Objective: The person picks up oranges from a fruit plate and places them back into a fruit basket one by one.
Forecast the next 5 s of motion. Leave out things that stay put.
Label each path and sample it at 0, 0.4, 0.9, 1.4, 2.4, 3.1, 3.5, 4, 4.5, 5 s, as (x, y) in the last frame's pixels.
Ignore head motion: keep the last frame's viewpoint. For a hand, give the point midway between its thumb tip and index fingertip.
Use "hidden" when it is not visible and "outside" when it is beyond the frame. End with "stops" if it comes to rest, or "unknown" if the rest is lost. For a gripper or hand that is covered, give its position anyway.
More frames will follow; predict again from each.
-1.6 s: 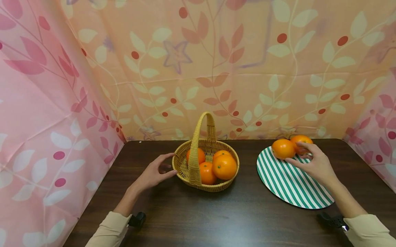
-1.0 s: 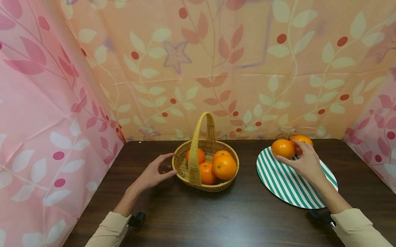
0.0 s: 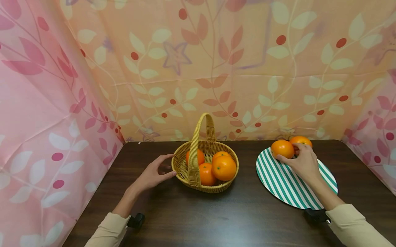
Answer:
orange: (282, 150) (281, 149) (276, 150) (273, 151) (277, 152) (277, 150) (257, 143) (236, 141) (229, 143) (226, 142)
right hand: (285, 151) (286, 151) (284, 149) (276, 151) (277, 154) (277, 151) (257, 144) (236, 142) (230, 142) (228, 142)

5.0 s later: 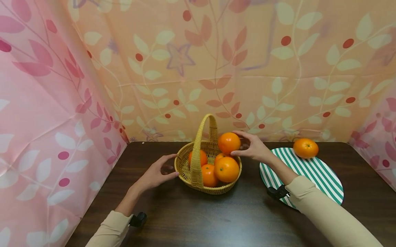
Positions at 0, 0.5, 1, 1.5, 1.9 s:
right hand: (231, 143) (230, 142) (232, 143) (233, 143) (253, 144)

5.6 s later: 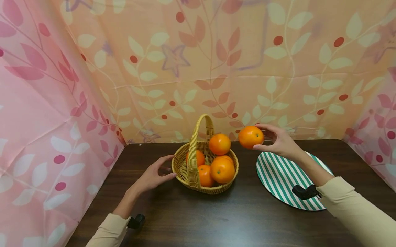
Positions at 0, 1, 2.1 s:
orange: (251, 137) (224, 143) (219, 144)
right hand: (254, 137) (227, 144) (231, 145)

